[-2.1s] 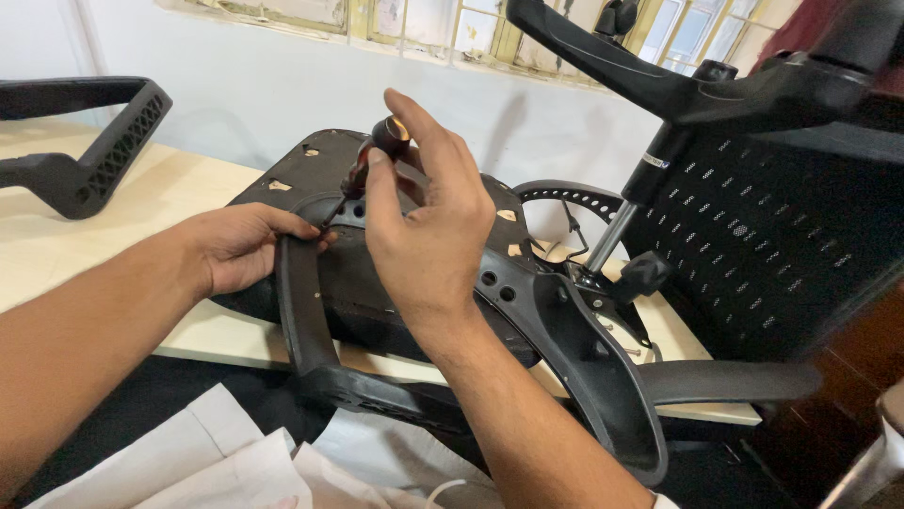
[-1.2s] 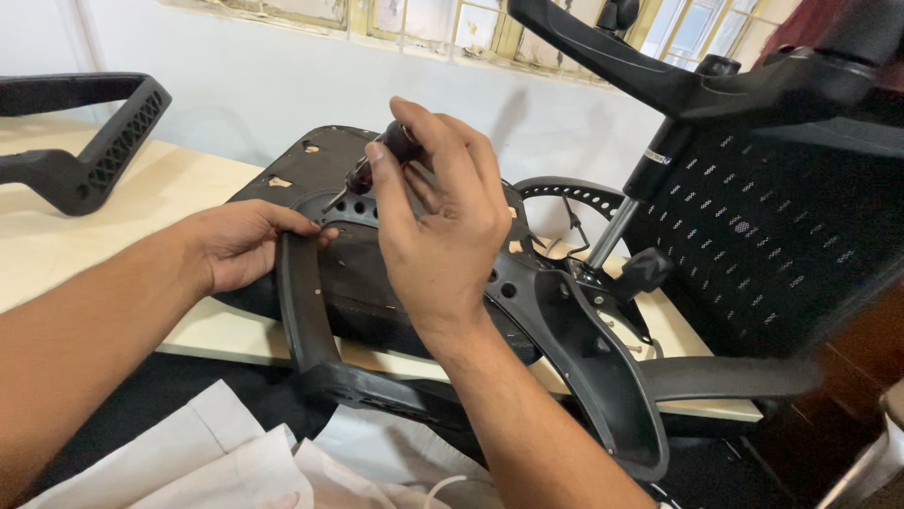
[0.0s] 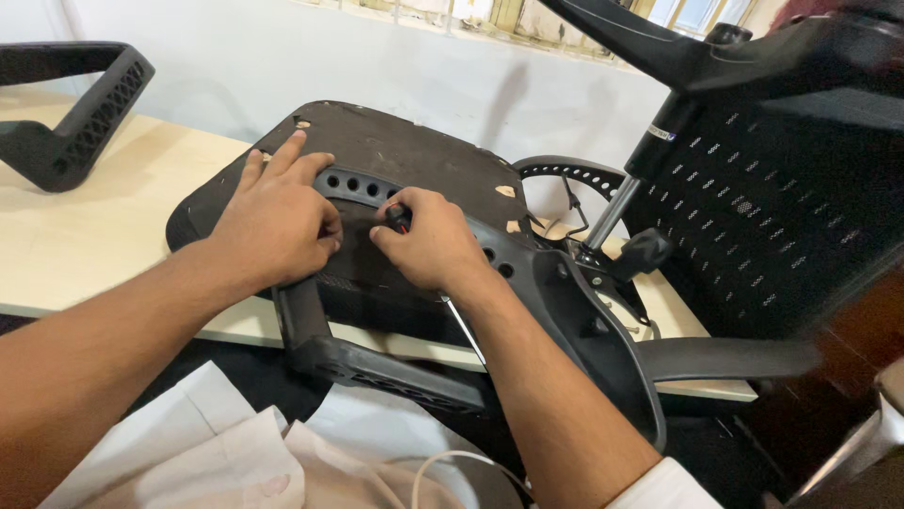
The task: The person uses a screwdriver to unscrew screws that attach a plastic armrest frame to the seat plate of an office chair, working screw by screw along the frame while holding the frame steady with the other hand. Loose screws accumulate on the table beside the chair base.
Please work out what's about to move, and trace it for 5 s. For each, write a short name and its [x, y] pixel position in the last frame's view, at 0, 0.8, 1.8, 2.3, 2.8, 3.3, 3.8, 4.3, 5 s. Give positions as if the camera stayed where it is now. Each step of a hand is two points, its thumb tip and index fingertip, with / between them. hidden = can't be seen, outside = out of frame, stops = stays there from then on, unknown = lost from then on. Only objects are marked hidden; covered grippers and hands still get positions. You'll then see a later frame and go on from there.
red and black screwdriver: [401, 221] [416, 177] [454, 166] [470, 161] [492, 202] [446, 197] hidden hidden [524, 139]
black armrest frame with round holes: [487, 252] [393, 212] [455, 235] [452, 230] [435, 210] [403, 197] [417, 213] [423, 225] [399, 197]
left hand: [333, 249]/[331, 239] [366, 170]/[363, 193] [315, 199]/[305, 196] [309, 185]/[312, 214] [275, 162]/[284, 185] [278, 151]/[287, 178] [279, 135]/[283, 158] [245, 263]/[219, 334] [222, 244]/[253, 272]
right hand: [375, 233]/[388, 220] [386, 181]/[394, 177] [588, 270]/[598, 262] [450, 188]/[459, 186] [472, 235]/[486, 208] [408, 222]/[439, 218] [397, 185]/[418, 188] [404, 196]/[421, 200] [488, 159]/[501, 159]

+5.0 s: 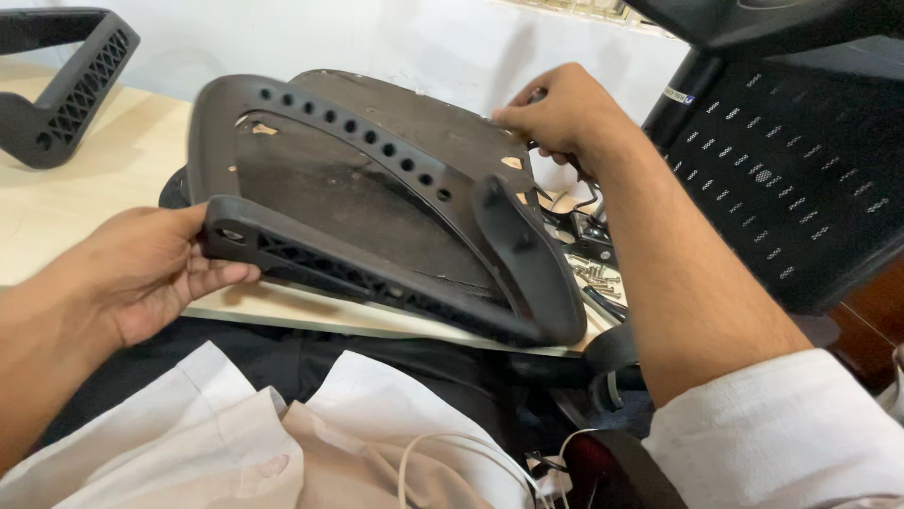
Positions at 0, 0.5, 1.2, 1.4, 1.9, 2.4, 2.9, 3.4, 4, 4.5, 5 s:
red and black screwdriver: [537, 99] [526, 166] [470, 172] [460, 186] [540, 131] [492, 131] [468, 132] [464, 136] [427, 119] [412, 114] [435, 119]
black armrest frame with round holes: [403, 160] [343, 137] [253, 162] [237, 173] stops
left hand: [216, 206]/[249, 236] [275, 275]/[259, 354] [404, 274]/[353, 304] [393, 284]/[343, 312] [383, 252]/[388, 220] [388, 236]/[390, 214] [381, 239]/[385, 216] stops
right hand: [498, 121]/[511, 122] [515, 192]/[515, 161] [451, 198]/[453, 168] [443, 221]/[453, 192] [489, 71]/[497, 97] [463, 105]/[478, 96] [450, 113]/[502, 31] [450, 122]/[493, 46] [409, 124]/outside [387, 126]/[369, 40] [427, 126]/[458, 20]

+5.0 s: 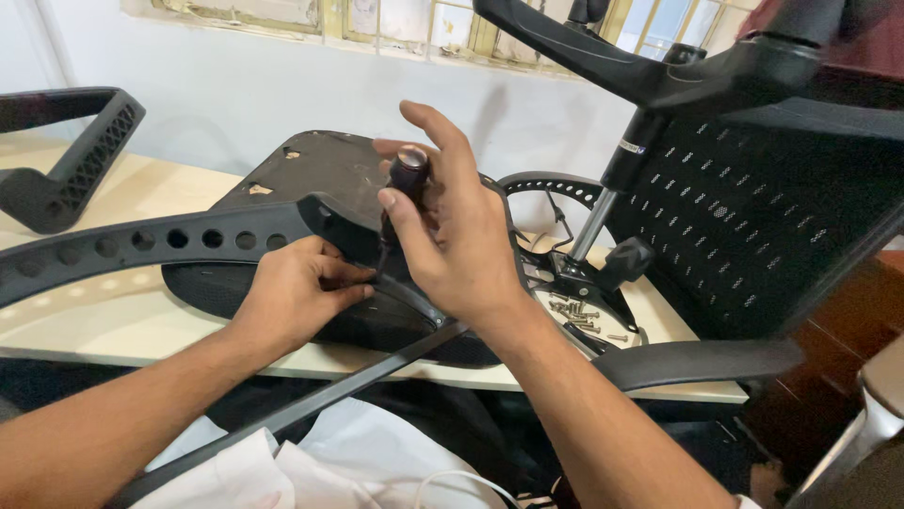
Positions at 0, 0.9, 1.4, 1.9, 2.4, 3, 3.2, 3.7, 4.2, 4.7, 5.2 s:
red and black screwdriver: [400, 194] [426, 212] [433, 203] [435, 200] [434, 204] [434, 200] [434, 214] [430, 212] [430, 199] [440, 207] [442, 210]
right hand: [394, 200]/[413, 117] [417, 175]/[430, 139] [422, 160]/[443, 125] [442, 178]/[450, 126] [447, 165]/[454, 123] [448, 171]/[459, 130] [431, 176]/[460, 157] [431, 176]/[446, 149] [451, 165]/[445, 130] [461, 172]/[462, 136] [450, 168]/[460, 132]

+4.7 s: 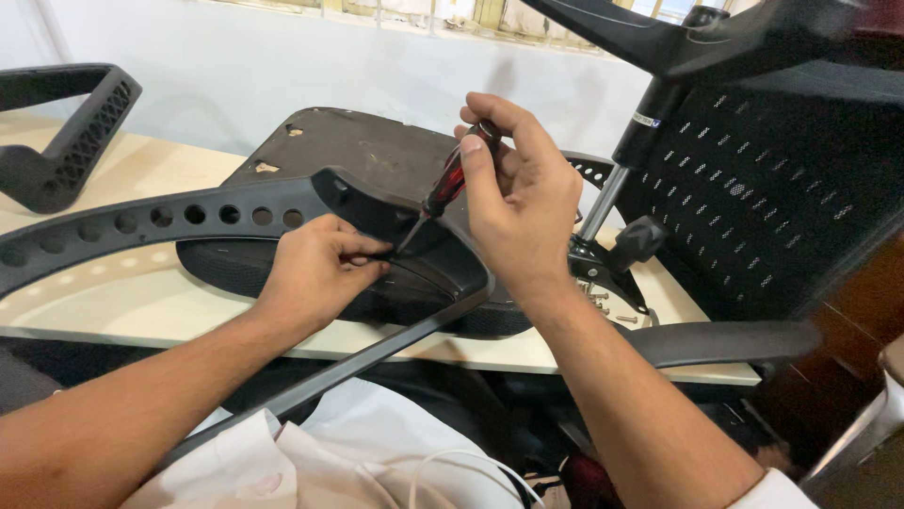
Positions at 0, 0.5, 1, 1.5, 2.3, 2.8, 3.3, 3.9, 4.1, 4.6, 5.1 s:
right hand: [471, 142]/[472, 104] [459, 140]/[469, 101] [466, 138]/[481, 108] [471, 137]/[487, 107] [451, 146]/[470, 110] [466, 144]/[485, 131] [461, 147]/[480, 126] [465, 140]/[465, 95] [449, 142]/[463, 118] [445, 141]/[461, 109] [449, 134]/[466, 96]

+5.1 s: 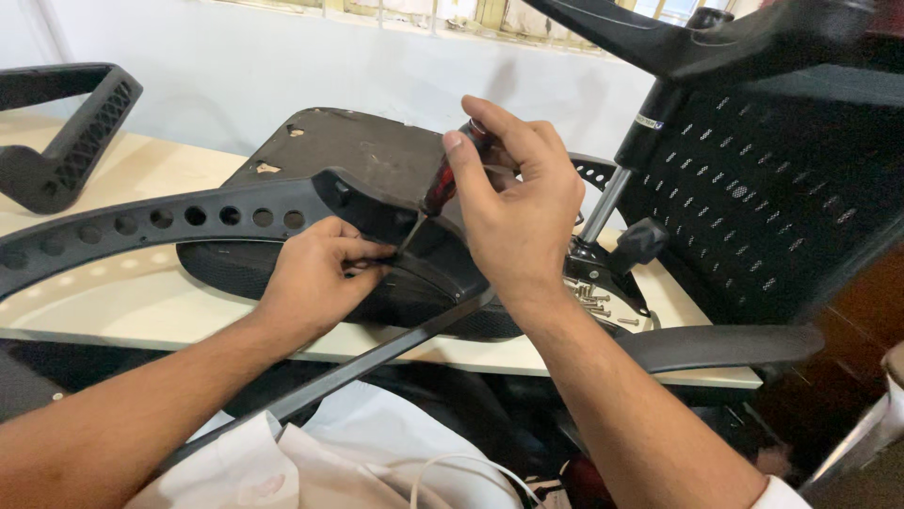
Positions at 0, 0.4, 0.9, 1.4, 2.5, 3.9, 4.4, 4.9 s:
black armrest frame with round holes: [246, 216] [246, 214] [246, 215] [184, 214] [217, 214] [247, 213] stops
left hand: [381, 271]/[388, 250] [375, 266]/[380, 242] [378, 269]/[381, 246] [336, 177]/[323, 149] [383, 232]/[331, 177] [378, 268]/[376, 245] [377, 275]/[378, 254] [377, 277]/[378, 255]
right hand: [451, 134]/[468, 96] [452, 135]/[465, 98] [440, 151]/[442, 91] [464, 147]/[469, 93] [445, 158]/[465, 97] [446, 144]/[458, 84] [449, 156]/[455, 99] [423, 159]/[447, 103]

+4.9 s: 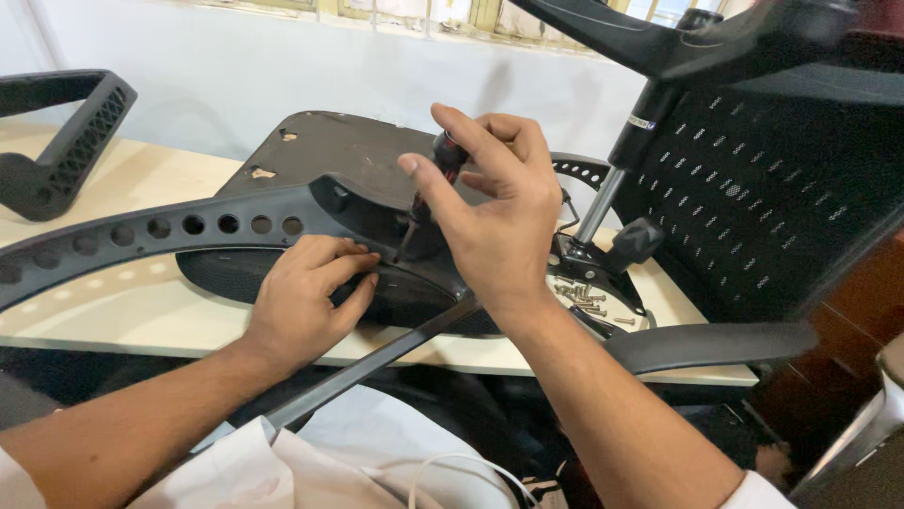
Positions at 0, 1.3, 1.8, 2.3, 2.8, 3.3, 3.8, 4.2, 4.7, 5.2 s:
right hand: [415, 167]/[439, 112] [422, 164]/[441, 120] [420, 166]/[438, 125] [434, 156]/[448, 122] [436, 160]/[448, 127] [419, 156]/[436, 125] [432, 158]/[438, 122] [428, 161]/[435, 127] stops

